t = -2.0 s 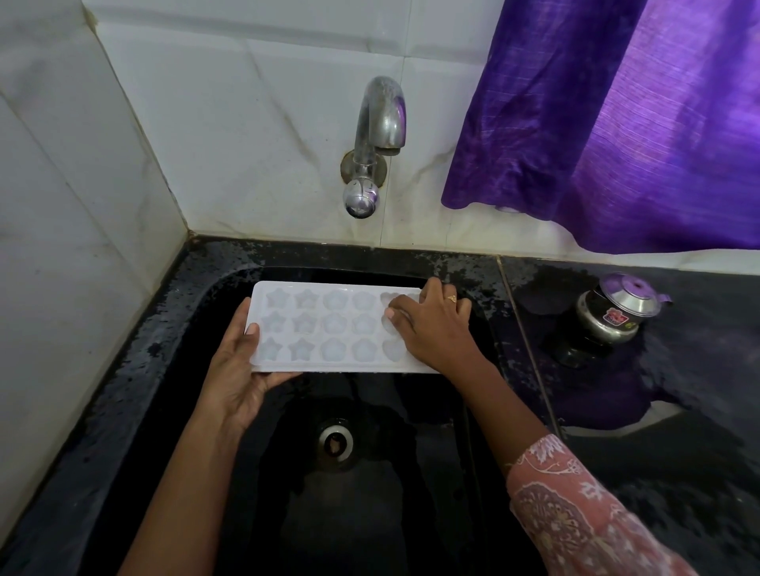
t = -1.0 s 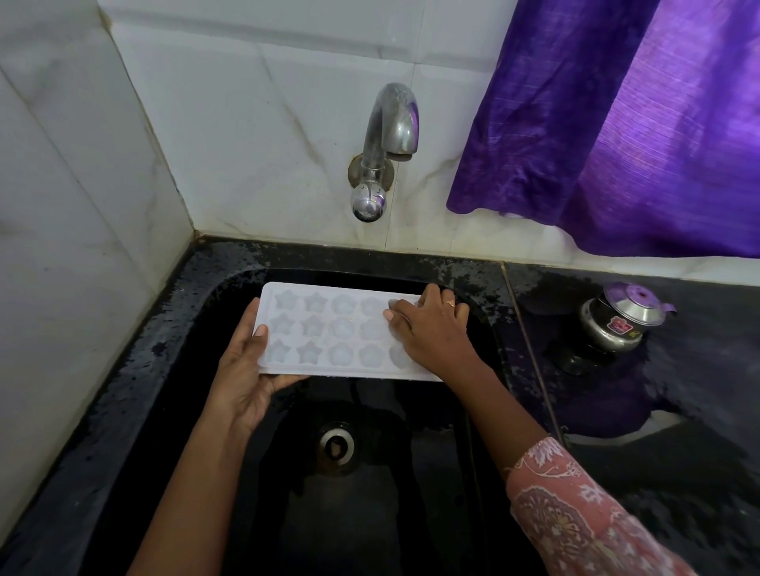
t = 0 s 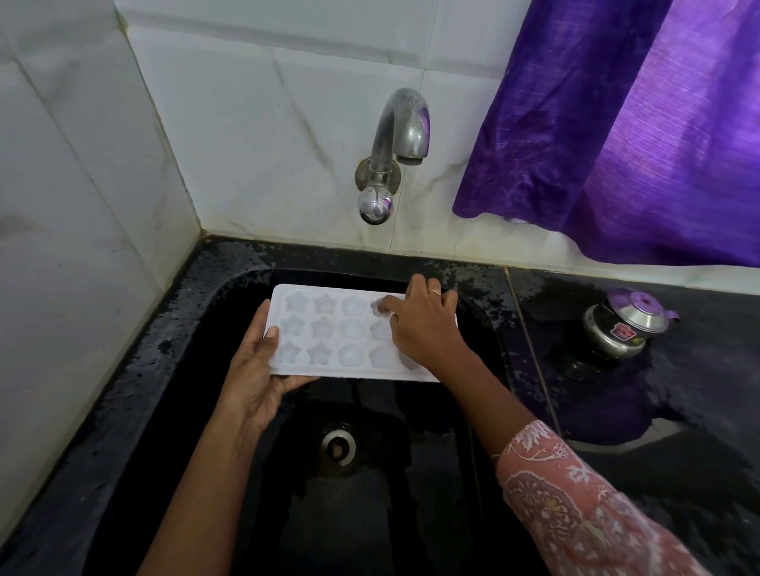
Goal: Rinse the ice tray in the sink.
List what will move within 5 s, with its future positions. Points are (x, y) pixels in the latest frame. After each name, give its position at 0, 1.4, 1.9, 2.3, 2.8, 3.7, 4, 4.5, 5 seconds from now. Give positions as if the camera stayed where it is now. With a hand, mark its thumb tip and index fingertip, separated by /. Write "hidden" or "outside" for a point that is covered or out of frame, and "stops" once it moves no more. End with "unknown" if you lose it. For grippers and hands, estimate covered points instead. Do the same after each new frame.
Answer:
left hand: (278, 326)/(274, 300) (281, 322)/(277, 297) (283, 322)/(280, 297) (285, 324)/(281, 299) (287, 324)/(283, 297) (294, 325)/(289, 298) (295, 325)/(289, 297) (292, 328)/(286, 299) (287, 330)/(280, 301)
right hand: (397, 305)/(375, 296) (386, 312)/(344, 293) (383, 313)/(349, 293) (388, 312)/(352, 294) (387, 309)/(350, 279) (361, 311)/(330, 291) (354, 304)/(329, 282) (332, 313)/(301, 293) (327, 316)/(296, 291)

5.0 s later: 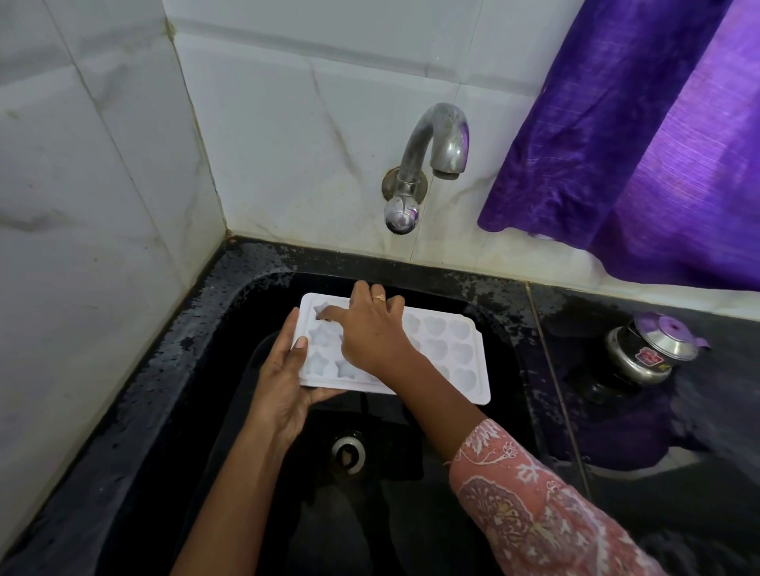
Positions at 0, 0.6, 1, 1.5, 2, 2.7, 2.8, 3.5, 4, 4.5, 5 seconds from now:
white plastic ice tray: (392, 347) (374, 348) (371, 347) (370, 348) (379, 348) (381, 347) stops
left hand: (308, 335)/(302, 306) (291, 339)/(287, 313) (290, 339)/(285, 312) (290, 339)/(286, 312) (296, 339)/(289, 310) (296, 340)/(291, 310) (295, 338)/(289, 310) (299, 336)/(299, 308) stops
right hand: (347, 324)/(318, 296) (484, 369)/(446, 337) (479, 366)/(443, 338) (478, 364)/(440, 338) (457, 361)/(418, 334) (456, 357)/(418, 335) (455, 359)/(418, 334) (457, 356)/(420, 331) (432, 357)/(391, 328) stops

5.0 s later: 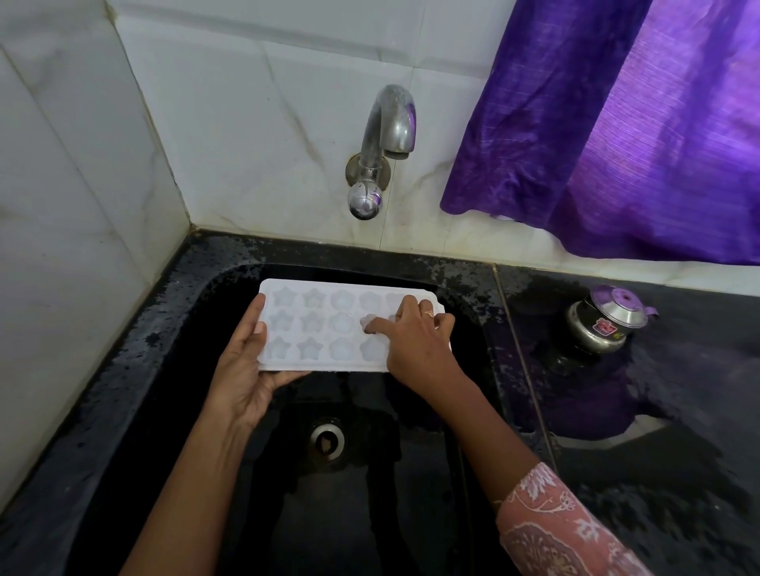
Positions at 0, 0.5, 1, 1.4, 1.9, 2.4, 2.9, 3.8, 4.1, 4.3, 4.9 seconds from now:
white plastic ice tray: (354, 327) (359, 327) (360, 329) (360, 328) (364, 328) (362, 328) (366, 330) (345, 331) (338, 334) stops
left hand: (267, 321)/(267, 293) (272, 320)/(271, 294) (272, 322)/(271, 295) (273, 321)/(272, 295) (277, 320)/(274, 294) (275, 319)/(274, 291) (272, 323)/(272, 296) (253, 327)/(253, 302) stops
right hand: (401, 336)/(361, 312) (377, 332)/(340, 306) (380, 332)/(341, 314) (384, 331)/(344, 303) (349, 334)/(312, 312) (349, 331)/(313, 305) (311, 335)/(284, 309) (412, 342)/(367, 303) (462, 376)/(416, 339) (452, 377)/(412, 341) (445, 377)/(412, 338)

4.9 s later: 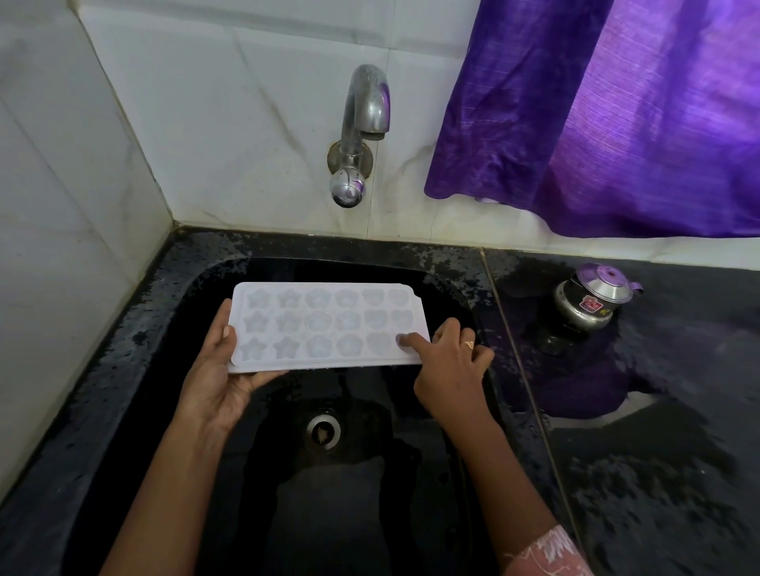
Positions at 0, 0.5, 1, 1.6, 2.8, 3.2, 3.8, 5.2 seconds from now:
white plastic ice tray: (329, 325) (330, 321) (326, 317) (330, 317) (340, 318) (337, 317) (341, 313) (344, 318)
right hand: (435, 361)/(401, 324) (430, 358)/(383, 322) (413, 351)/(377, 323) (415, 354)/(378, 318) (388, 356)/(355, 324) (390, 355)/(352, 321) (359, 352)/(321, 321) (325, 353)/(291, 326)

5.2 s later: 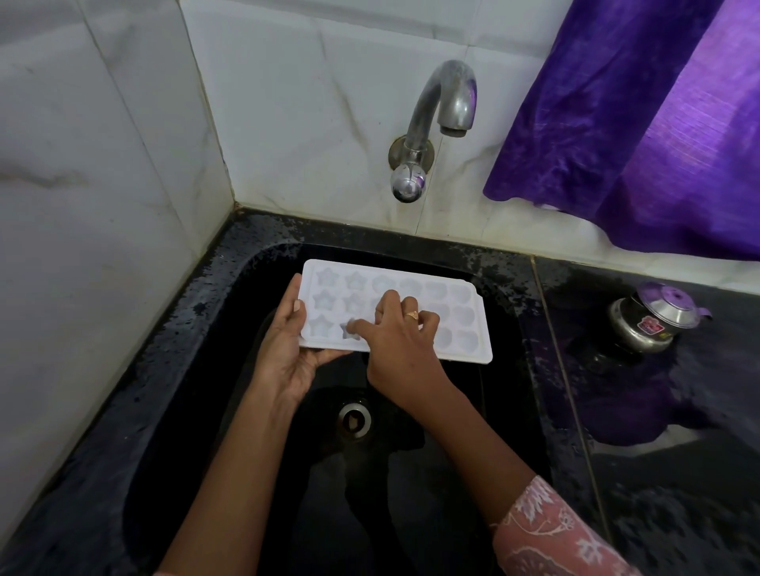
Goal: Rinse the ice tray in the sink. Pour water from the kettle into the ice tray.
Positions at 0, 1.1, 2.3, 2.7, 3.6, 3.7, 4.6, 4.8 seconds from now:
white plastic ice tray: (393, 311) (396, 308) (393, 313) (394, 314) (402, 328) (406, 334) (559, 398) (613, 418)
left hand: (304, 297)/(306, 276) (305, 298)/(306, 275) (305, 300)/(315, 283) (307, 309)/(312, 291) (316, 323)/(310, 319) (317, 326)/(312, 322) (463, 382)/(458, 354) (514, 398)/(501, 370)
right hand: (374, 343)/(343, 312) (344, 338)/(317, 305) (476, 321)/(478, 308) (479, 331)/(479, 308) (502, 348)/(501, 341) (505, 354)/(505, 347) (652, 414)/(636, 389) (706, 434)/(685, 409)

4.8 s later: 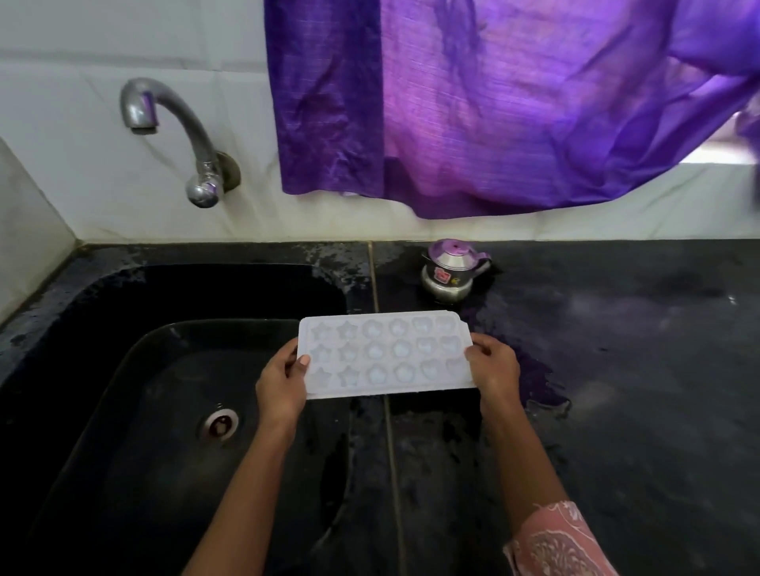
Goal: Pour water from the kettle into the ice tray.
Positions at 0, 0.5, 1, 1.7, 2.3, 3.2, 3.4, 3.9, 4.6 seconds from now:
white plastic ice tray: (387, 354) (444, 358) stops
small steel kettle with lid: (450, 271) (450, 271) (450, 271) (449, 270) (457, 272) (517, 307) (540, 311) (560, 324) (559, 325)
left hand: (305, 356)/(301, 336) (365, 357)/(356, 341) (363, 340)/(351, 330) (448, 280)/(423, 257) (448, 273)/(431, 255) (450, 341)/(402, 297) (424, 372)/(363, 312) (428, 388)/(364, 317) (421, 393)/(363, 321)
right hand: (476, 352)/(465, 337) (525, 356)/(513, 347) (518, 333)/(515, 324) (477, 265)/(477, 260) (485, 262)/(485, 259) (563, 280)/(565, 286) (586, 286)/(590, 293) (600, 299)/(606, 304) (591, 293)/(602, 301)

